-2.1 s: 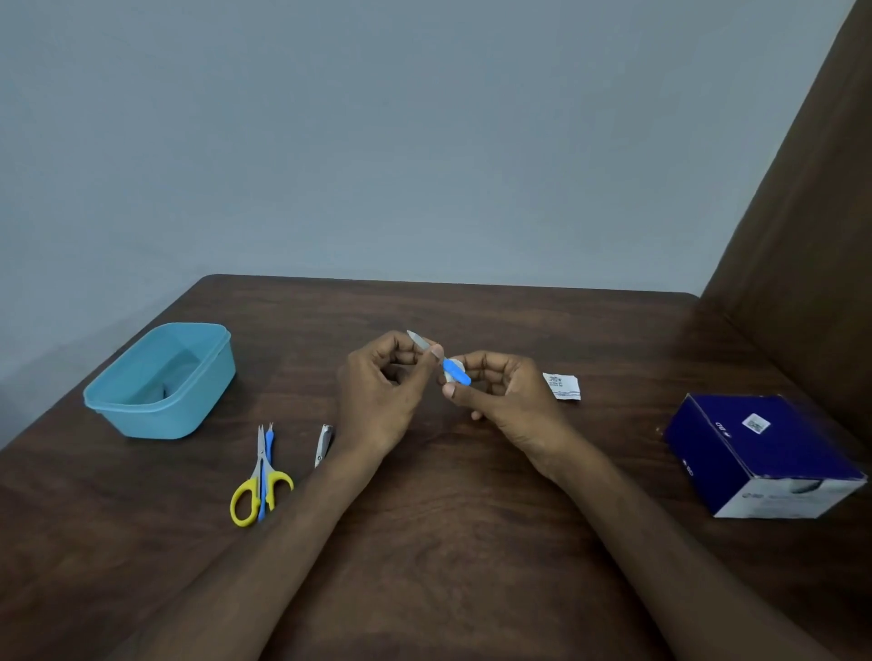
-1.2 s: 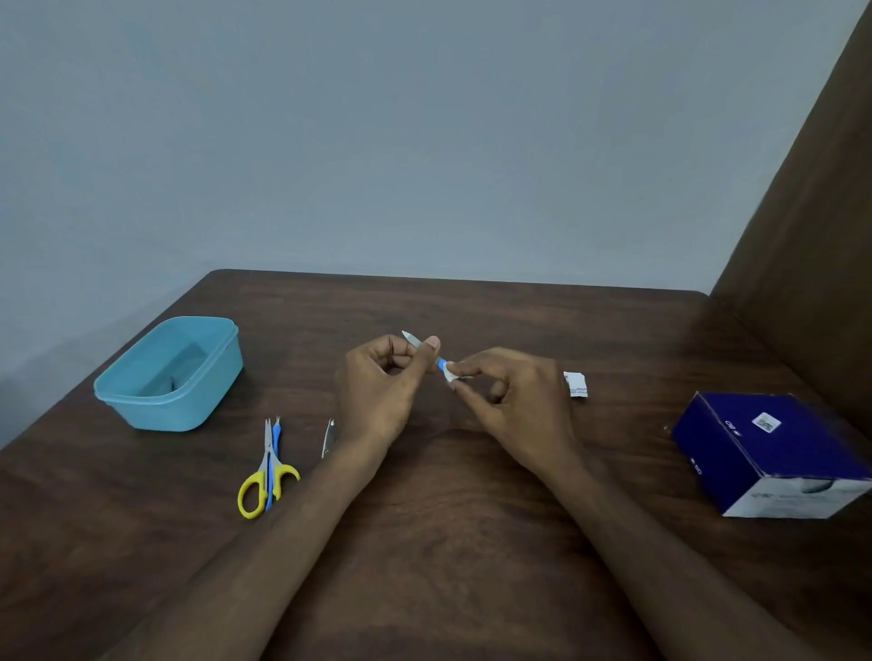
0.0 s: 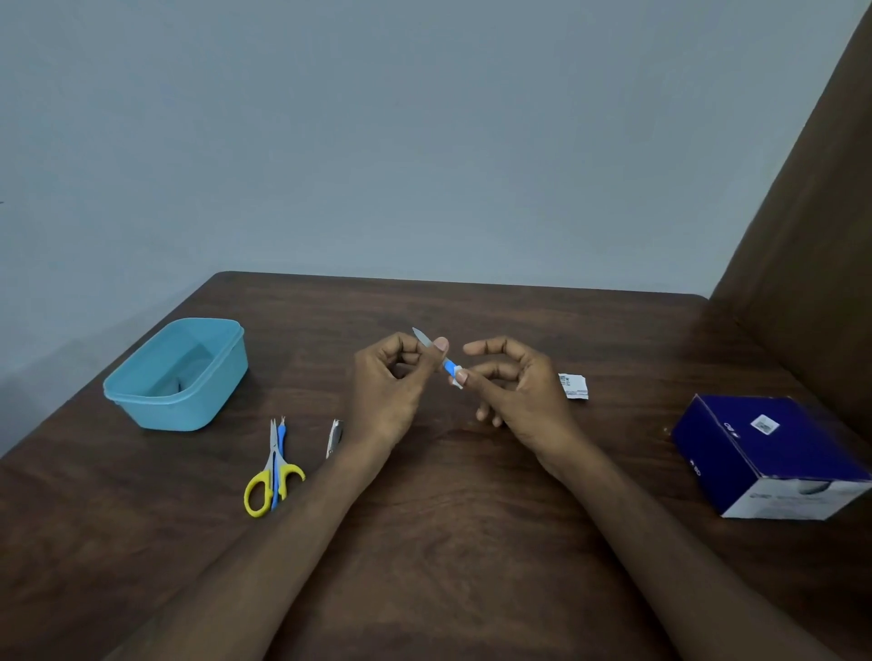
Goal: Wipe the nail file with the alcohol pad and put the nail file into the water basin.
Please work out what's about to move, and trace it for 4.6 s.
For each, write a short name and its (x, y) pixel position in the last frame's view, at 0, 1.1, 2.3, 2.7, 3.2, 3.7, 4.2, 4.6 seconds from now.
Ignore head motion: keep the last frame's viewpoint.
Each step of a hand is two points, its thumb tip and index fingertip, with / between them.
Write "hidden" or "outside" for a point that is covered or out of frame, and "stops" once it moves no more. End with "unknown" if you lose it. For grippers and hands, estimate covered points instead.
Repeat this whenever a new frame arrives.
metal nail file with blue handle: (441, 357) (471, 333) (482, 340) (487, 347) (483, 346) (495, 357) (453, 340) (251, 354)
small white alcohol pad: (458, 377) (471, 352) (472, 347) (485, 344) (497, 344) (523, 329) (459, 364) (380, 400)
left hand: (443, 339)/(436, 370) (467, 366)/(468, 370) (465, 363)/(464, 376) (470, 370)/(465, 383) (465, 369)/(463, 382) (472, 379)/(470, 389) (434, 368)/(435, 382) (231, 392)/(226, 394)
right hand: (458, 371)/(469, 354) (470, 350)/(485, 340) (477, 342)/(469, 367) (486, 339)/(484, 342) (496, 345)/(505, 335) (521, 332)/(538, 321) (461, 366)/(470, 351) (376, 401)/(377, 396)

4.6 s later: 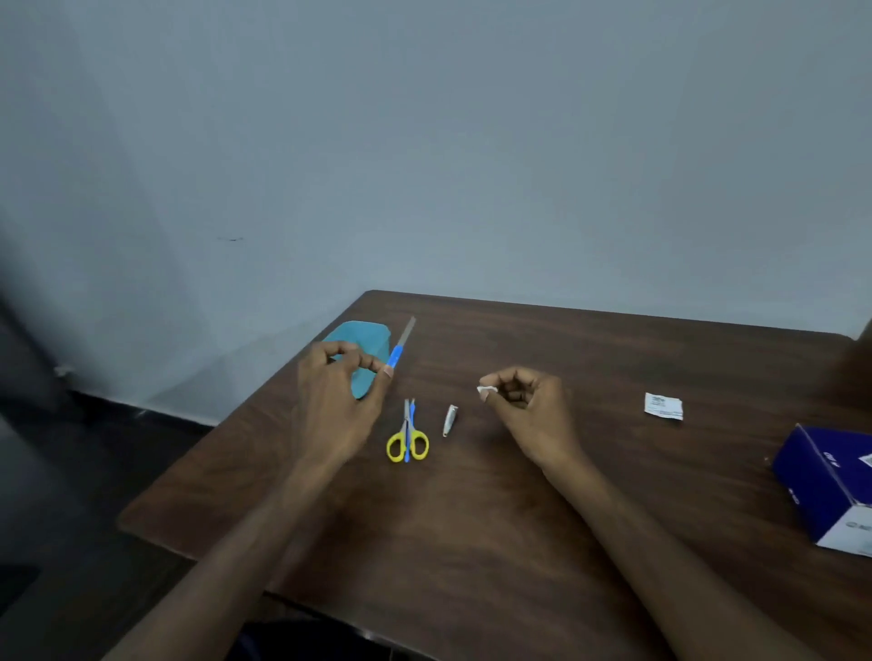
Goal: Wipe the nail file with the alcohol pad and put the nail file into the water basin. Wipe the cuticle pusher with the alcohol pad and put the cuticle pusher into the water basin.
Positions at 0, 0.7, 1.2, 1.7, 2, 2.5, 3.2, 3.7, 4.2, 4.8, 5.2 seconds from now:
metal nail file with blue handle: (399, 346) (354, 360) hidden hidden hidden hidden hidden hidden hidden hidden hidden
small white alcohol pad: (486, 391) (479, 386) (478, 386) (479, 389) (482, 388) (480, 388) (509, 374) (587, 356) (572, 368) (583, 367) (592, 356)
slim blue cuticle pusher: (410, 431) (410, 431) (410, 431) (410, 431) (410, 431) (410, 431) (410, 403) (560, 336) (562, 340) (568, 345) (572, 345)
yellow-handled scissors: (407, 433) (407, 433) (407, 433) (407, 433) (410, 417) (388, 409) stops
left hand: (385, 371)/(381, 372) (351, 361)/(314, 344) (388, 344)/(381, 339) (442, 433)/(388, 436) (424, 418)/(400, 443) (412, 402)/(387, 400) (398, 414)/(392, 426) (551, 345)/(555, 355) (551, 348)/(556, 358) (559, 353)/(562, 359) (563, 362)/(562, 348)
right hand: (483, 392)/(484, 388) (479, 383)/(482, 384) (477, 384)/(480, 384) (480, 387)/(483, 389) (483, 386)/(485, 388) (483, 385)/(485, 388) (506, 375)/(510, 371) (591, 356)/(591, 355) (563, 369)/(573, 363) (573, 370)/(581, 364) (584, 357)/(589, 358)

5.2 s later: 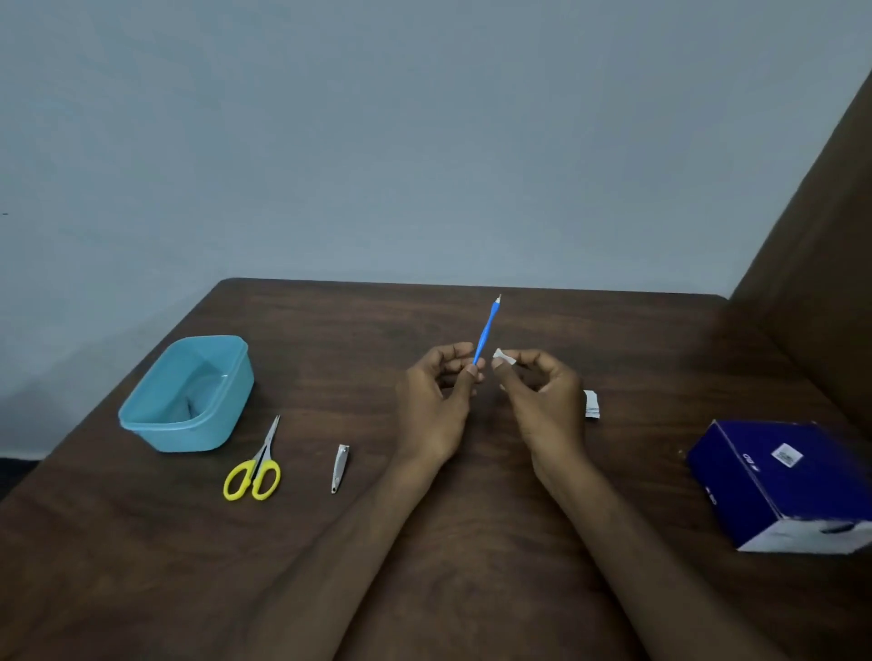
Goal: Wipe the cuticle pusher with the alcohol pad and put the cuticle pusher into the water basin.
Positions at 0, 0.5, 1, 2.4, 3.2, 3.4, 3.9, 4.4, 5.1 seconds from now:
small white alcohol pad: (504, 357) (499, 358) (507, 353) (499, 349) (507, 346) (515, 337) (534, 329) (521, 339) (519, 339)
slim blue cuticle pusher: (481, 346) (482, 345) (495, 348) (503, 345) (509, 352) (510, 355) stops
left hand: (473, 368)/(471, 350) (477, 370)/(471, 356) (491, 373)/(486, 363) (489, 376)/(490, 366) (492, 378)/(504, 372) (494, 379)/(505, 374) (498, 388)/(498, 385) (494, 382)/(508, 381) (495, 382)/(505, 376)
right hand: (496, 359)/(501, 360) (495, 354)/(495, 362) (504, 353)/(505, 354) (493, 357)/(500, 355) (507, 348)/(495, 341) (514, 340)/(503, 338) (526, 332)/(522, 332) (515, 342)/(512, 348) (518, 343)/(511, 348)

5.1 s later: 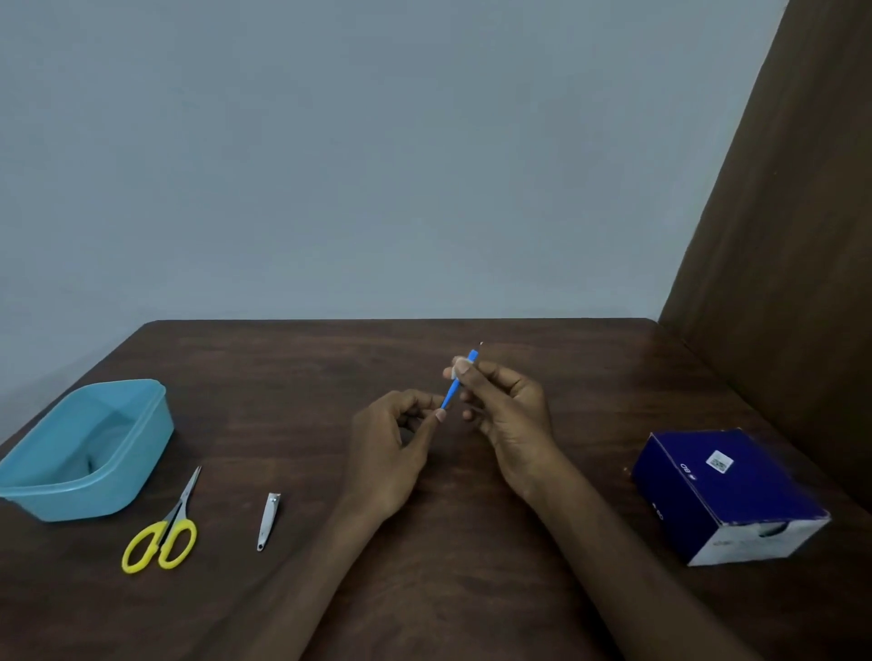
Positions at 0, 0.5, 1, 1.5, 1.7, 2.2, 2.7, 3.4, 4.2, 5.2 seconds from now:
small white alcohol pad: (461, 364) (476, 351) (452, 372) (467, 357) (443, 384) (483, 349) (507, 341) (476, 355) (488, 353) (425, 401)
slim blue cuticle pusher: (455, 386) (461, 379) (453, 378) (458, 380) (451, 375) (464, 384) (468, 387) (453, 377) (463, 389) (425, 395)
left hand: (439, 410)/(449, 402) (437, 405)/(448, 415) (438, 407)/(446, 400) (445, 413)/(444, 404) (444, 412)/(437, 405) (445, 411)/(451, 406) (445, 413)/(449, 409) (439, 403)/(442, 398) (446, 413)/(451, 411) (401, 370)/(408, 361)
right hand: (459, 367)/(453, 373) (470, 357)/(466, 362) (452, 374)/(447, 376) (464, 359)/(461, 363) (440, 386)/(438, 393) (476, 352)/(480, 361) (503, 342)/(503, 348) (479, 356)/(467, 361) (487, 353)/(482, 357) (426, 399)/(425, 408)

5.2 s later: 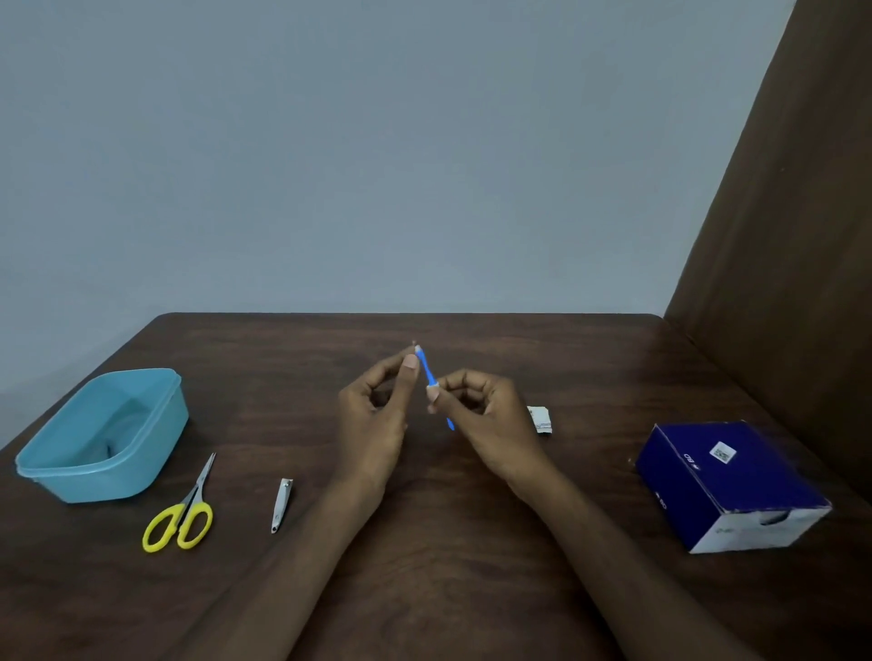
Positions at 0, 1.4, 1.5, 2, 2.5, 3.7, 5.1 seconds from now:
small white alcohol pad: (433, 391) (438, 386) (439, 388) (442, 390) (447, 388) (438, 390) (491, 347)
slim blue cuticle pusher: (433, 386) (435, 382) (428, 378) (411, 370) (417, 368) (440, 387) (475, 374)
left hand: (410, 361)/(417, 352) (411, 367)/(418, 357) (406, 362)/(412, 360) (385, 350)/(390, 361) (387, 357)/(394, 348) (424, 369)/(433, 368) (459, 403)/(454, 403)
right hand: (434, 389)/(433, 398) (438, 387)/(437, 385) (440, 389)/(439, 388) (442, 390)/(442, 389) (446, 388)/(445, 388) (437, 391)/(438, 391) (488, 346)/(484, 355)

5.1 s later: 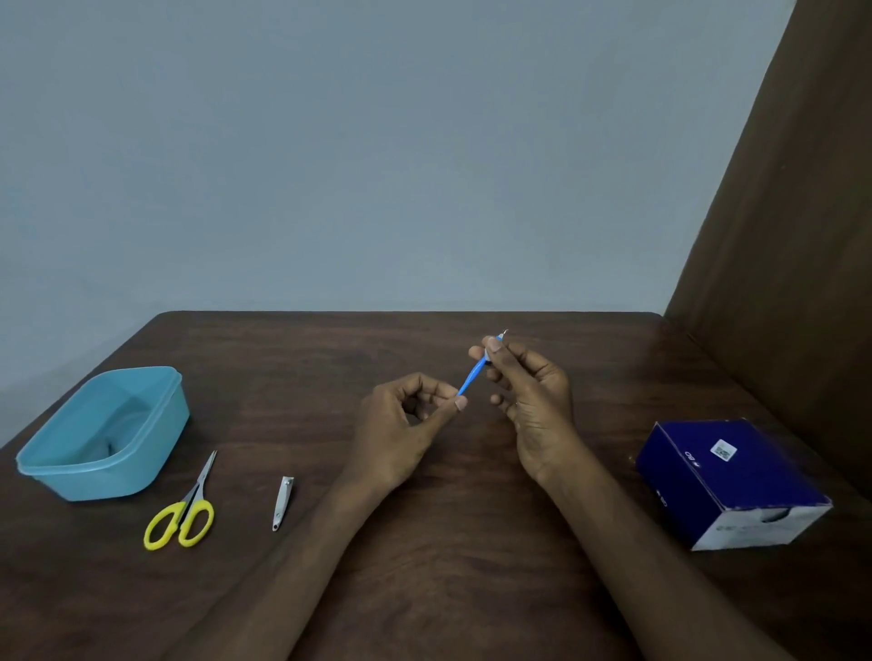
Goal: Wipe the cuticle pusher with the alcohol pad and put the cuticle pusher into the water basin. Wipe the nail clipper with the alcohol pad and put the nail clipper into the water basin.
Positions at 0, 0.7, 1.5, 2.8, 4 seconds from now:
small white alcohol pad: (492, 345) (515, 342) (394, 414) (391, 417) (419, 382)
slim blue cuticle pusher: (476, 372) (461, 357) (72, 434) hidden hidden
silver nail clipper: (282, 503) (282, 503) (282, 503) (282, 503) (408, 378)
left hand: (460, 401)/(455, 401) (444, 385)/(445, 390) (50, 454)/(36, 463) (241, 503)/(226, 477) (408, 379)/(412, 371)
right hand: (488, 343)/(484, 352) (514, 339)/(509, 345) (393, 405)/(388, 416) (389, 408)/(385, 423) (420, 383)/(422, 385)

